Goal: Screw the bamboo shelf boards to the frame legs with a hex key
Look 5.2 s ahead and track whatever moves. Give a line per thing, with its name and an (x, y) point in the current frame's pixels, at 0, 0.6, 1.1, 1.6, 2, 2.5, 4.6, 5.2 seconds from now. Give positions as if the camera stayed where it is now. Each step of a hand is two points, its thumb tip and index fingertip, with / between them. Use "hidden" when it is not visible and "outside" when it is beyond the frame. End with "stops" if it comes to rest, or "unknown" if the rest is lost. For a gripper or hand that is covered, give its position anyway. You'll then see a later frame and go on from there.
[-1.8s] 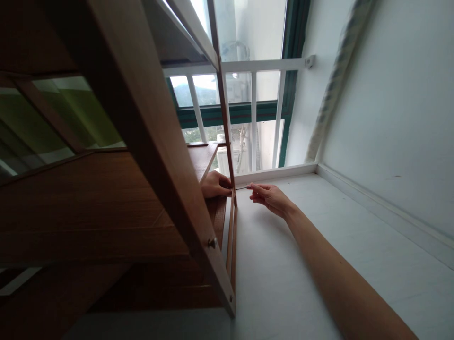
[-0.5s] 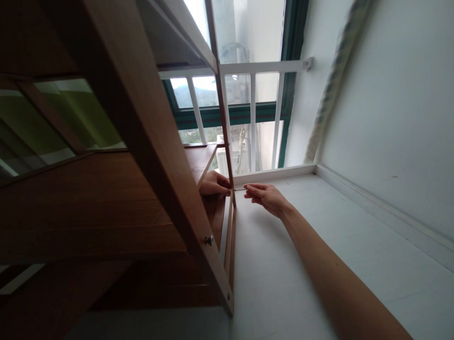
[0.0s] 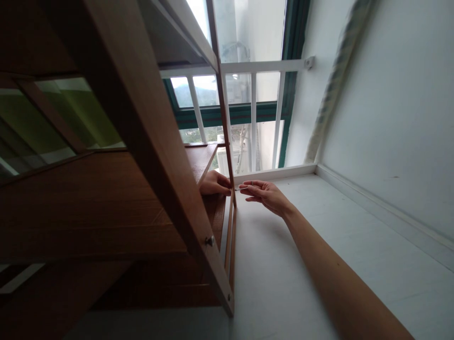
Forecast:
right hand: (249, 187)/(246, 184) (248, 185)/(248, 192) (251, 184)/(248, 186) (251, 184)/(250, 185) (248, 186)/(249, 194) (244, 186)/(245, 190) (247, 180)/(245, 179) (248, 180)/(245, 181)

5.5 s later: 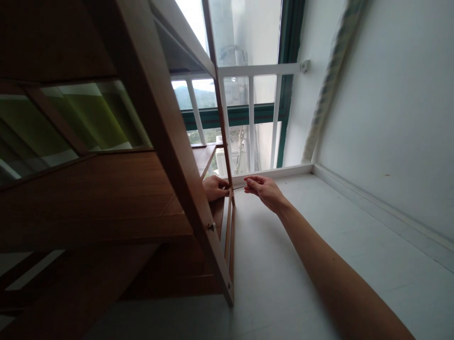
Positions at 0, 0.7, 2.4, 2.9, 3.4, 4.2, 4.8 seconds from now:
right hand: (247, 180)/(245, 180) (248, 188)/(248, 184) (246, 184)/(249, 182) (249, 184)/(248, 181) (250, 190)/(247, 179) (248, 189)/(248, 191) (247, 187)/(249, 188)

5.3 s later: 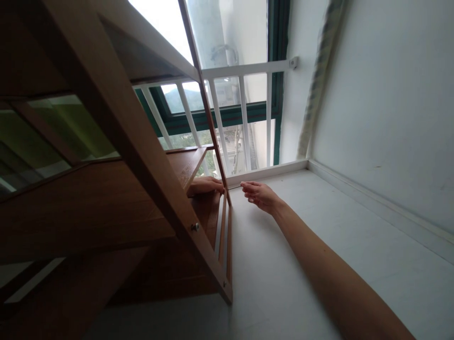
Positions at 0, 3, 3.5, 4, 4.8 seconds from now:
right hand: (242, 184)/(243, 186) (242, 186)/(241, 191) (242, 187)/(246, 192) (242, 191)/(246, 200) (256, 202)/(259, 210)

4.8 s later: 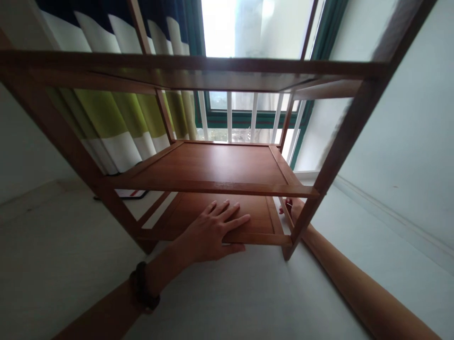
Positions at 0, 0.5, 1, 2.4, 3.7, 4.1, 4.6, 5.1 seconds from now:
small metal hex key: hidden hidden hidden (195, 243) (192, 227) stops
left hand: (242, 248)/(250, 218) (173, 241)/(176, 228) (187, 232)/(185, 208) (195, 243)/(194, 236) (191, 229)/(193, 228) (194, 228)/(196, 228) (193, 228)/(198, 226) (189, 226)/(198, 218)
right hand: (289, 196)/(289, 203) (296, 210)/(296, 214) unknown

